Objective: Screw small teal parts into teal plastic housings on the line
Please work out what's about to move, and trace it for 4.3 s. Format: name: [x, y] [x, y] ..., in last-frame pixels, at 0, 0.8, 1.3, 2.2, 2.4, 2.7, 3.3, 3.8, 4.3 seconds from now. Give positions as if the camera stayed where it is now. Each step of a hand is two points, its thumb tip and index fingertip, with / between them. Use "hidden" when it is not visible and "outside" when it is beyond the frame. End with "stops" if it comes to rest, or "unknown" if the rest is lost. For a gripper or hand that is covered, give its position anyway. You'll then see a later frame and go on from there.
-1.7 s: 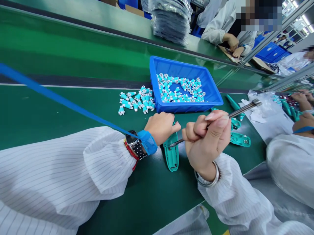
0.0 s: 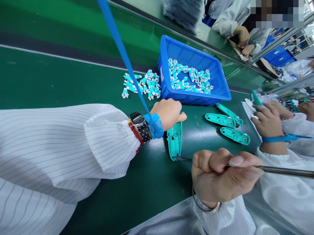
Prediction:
metal screwdriver rod: hidden [251, 161] [233, 151] [153, 87] [137, 80] [175, 95] [204, 134] [204, 139] [197, 150]
teal plastic housing: [175, 137] [174, 136] [174, 137] [156, 156] [152, 159] [145, 154] [175, 146] [170, 152] [168, 155]
small teal and white part: hidden hidden hidden hidden hidden [171, 101] [186, 139] [185, 147] hidden
left hand: [183, 114]/[175, 116] [181, 113]/[172, 112] [181, 113]/[172, 113] [168, 130]/[162, 132] [168, 136]/[162, 136] [178, 141]/[168, 132] [185, 152]/[188, 123] [175, 158]/[183, 118] [166, 159]/[181, 123]

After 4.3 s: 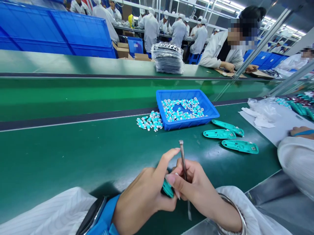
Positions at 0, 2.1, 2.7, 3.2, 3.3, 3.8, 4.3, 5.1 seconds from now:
metal screwdriver rod: [185, 178] [226, 148] [189, 144] [190, 148] [190, 147] [185, 151] [199, 152] [196, 153]
teal plastic housing: [167, 187] [65, 172] hidden hidden hidden hidden hidden hidden
teal plastic housing: [240, 146] hidden [166, 158] [171, 166] [172, 166] [174, 169] stops
left hand: [167, 192]/[175, 151] [86, 162]/[81, 133] [170, 143]/[167, 137] [174, 144]/[170, 141] [175, 144]/[170, 141] [177, 148]/[172, 142] stops
right hand: [167, 176]/[177, 180] [219, 141]/[212, 137] [204, 130]/[192, 152] [204, 136]/[193, 158] [202, 136]/[191, 158] [184, 145]/[177, 161] [208, 144]/[200, 163] [206, 142]/[198, 163]

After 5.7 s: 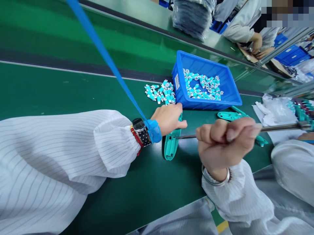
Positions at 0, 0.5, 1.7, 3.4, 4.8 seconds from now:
metal screwdriver rod: [240, 131] [221, 145] [172, 90] [192, 120] [239, 133]
teal plastic housing: [172, 139] [174, 138] [164, 137] [145, 143] outside
left hand: [185, 122]/[178, 114] [185, 122]/[178, 114] [176, 119]/[170, 117] [176, 157]/[185, 119] [3, 87]/outside
right hand: [253, 123]/[232, 145] [230, 138]/[216, 161] [170, 96]/[169, 96] [172, 132]/[175, 132] [239, 123]/[230, 120]

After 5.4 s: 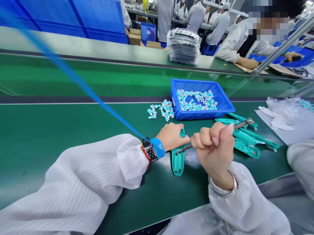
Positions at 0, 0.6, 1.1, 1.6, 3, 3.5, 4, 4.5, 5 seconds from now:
metal screwdriver rod: [216, 136] [211, 135] [206, 136] hidden [203, 154] [200, 155] [196, 156] [204, 123] [168, 113]
teal plastic housing: [178, 154] [179, 157] [180, 157] [180, 157] [180, 153] [181, 153] [182, 153] [176, 157] [165, 154]
right hand: [231, 124]/[216, 146] [225, 120]/[213, 143] [201, 133]/[191, 134] unknown

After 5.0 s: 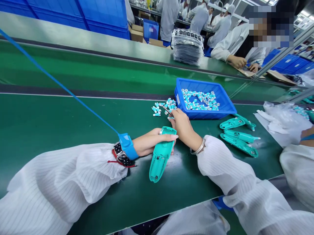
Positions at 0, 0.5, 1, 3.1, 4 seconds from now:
metal screwdriver rod: [168, 111] [193, 132] [195, 133] [223, 132] [208, 127]
teal plastic housing: [162, 154] [176, 149] [175, 152] [47, 111] hidden
small teal and white part: hidden [182, 139] [181, 148] hidden hidden
left hand: [181, 139]/[174, 144] [195, 164]/[183, 168] [190, 165]/[181, 171] [56, 114]/[49, 112] [181, 135]/[174, 134]
right hand: [171, 120]/[168, 118] [179, 135]/[182, 135] [181, 146]/[188, 143] [215, 123]/[215, 120] [220, 115]/[204, 136]

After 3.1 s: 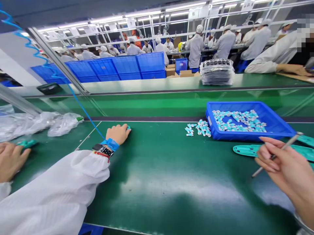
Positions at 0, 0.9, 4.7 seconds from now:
metal screwdriver rod: [276, 155] [246, 145] [82, 138]
teal plastic housing: [128, 129] hidden [57, 140]
left hand: [131, 131]/[128, 130] [219, 154]/[212, 153] outside/[11, 162]
right hand: [262, 143]/[262, 140] [256, 135]/[243, 154] [81, 143]/[86, 141]

